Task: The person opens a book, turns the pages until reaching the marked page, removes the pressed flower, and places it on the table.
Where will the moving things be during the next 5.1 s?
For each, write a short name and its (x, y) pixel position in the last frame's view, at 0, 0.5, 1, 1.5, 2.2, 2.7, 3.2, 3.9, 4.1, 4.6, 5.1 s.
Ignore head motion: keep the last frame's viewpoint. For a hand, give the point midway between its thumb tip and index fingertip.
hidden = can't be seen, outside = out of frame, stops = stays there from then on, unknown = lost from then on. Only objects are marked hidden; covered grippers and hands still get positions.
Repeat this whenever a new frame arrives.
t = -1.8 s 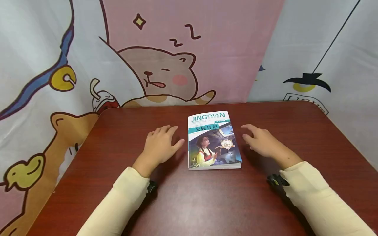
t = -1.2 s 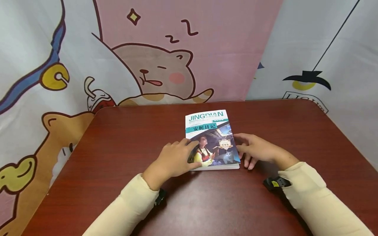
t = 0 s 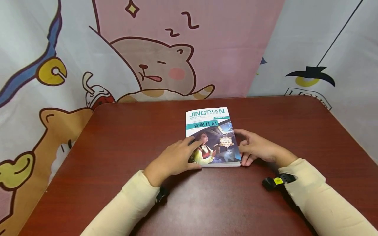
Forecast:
paperback book with illustrated teal and white cover: (212, 136) (212, 136) (213, 135) (213, 134) (212, 134) (209, 135) (209, 136) (206, 136) (205, 136) (200, 135) (195, 134)
left hand: (208, 154) (208, 153) (208, 152) (207, 152) (206, 147) (203, 140) (200, 137) (186, 128) (181, 125) (171, 123) (163, 128)

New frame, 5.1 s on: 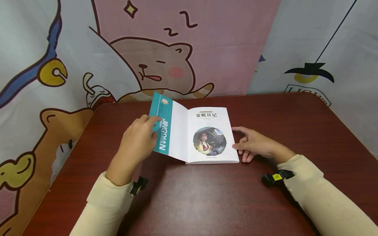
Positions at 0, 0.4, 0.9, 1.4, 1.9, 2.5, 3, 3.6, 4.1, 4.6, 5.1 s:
left hand: (163, 127) (159, 129) (161, 136) (163, 139) (172, 140) (195, 146) (210, 149) stops

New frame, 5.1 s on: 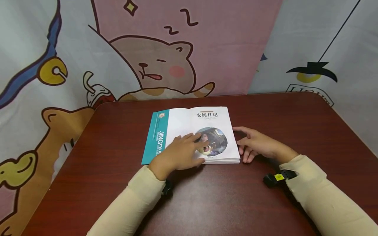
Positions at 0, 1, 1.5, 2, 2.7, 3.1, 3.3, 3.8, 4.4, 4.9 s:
left hand: (211, 152) (211, 148) (213, 146) (203, 139) (197, 131) (186, 123) (183, 120) (173, 124) (164, 133) (160, 138)

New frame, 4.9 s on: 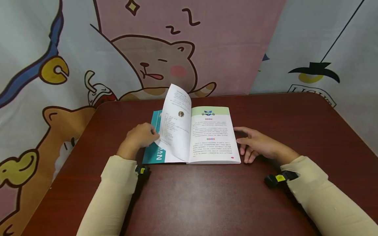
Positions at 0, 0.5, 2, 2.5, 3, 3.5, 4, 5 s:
left hand: (160, 138) (158, 144) (178, 128) (204, 145) (210, 154) (210, 154) (209, 153) (207, 152)

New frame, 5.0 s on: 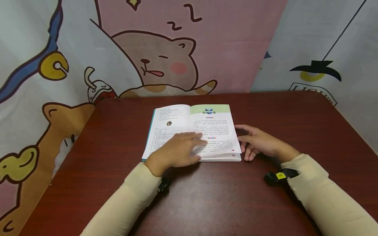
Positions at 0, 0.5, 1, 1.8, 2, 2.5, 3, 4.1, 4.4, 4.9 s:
left hand: (208, 150) (207, 149) (212, 141) (207, 128) (202, 124) (191, 120) (183, 119) (171, 127) (169, 134) (166, 142)

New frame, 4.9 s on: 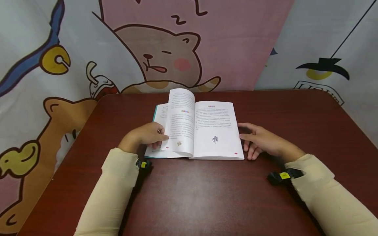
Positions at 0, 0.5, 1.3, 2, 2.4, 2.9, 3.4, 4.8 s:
left hand: (168, 140) (172, 124) (191, 131) (207, 148) (206, 150) (209, 149) unknown

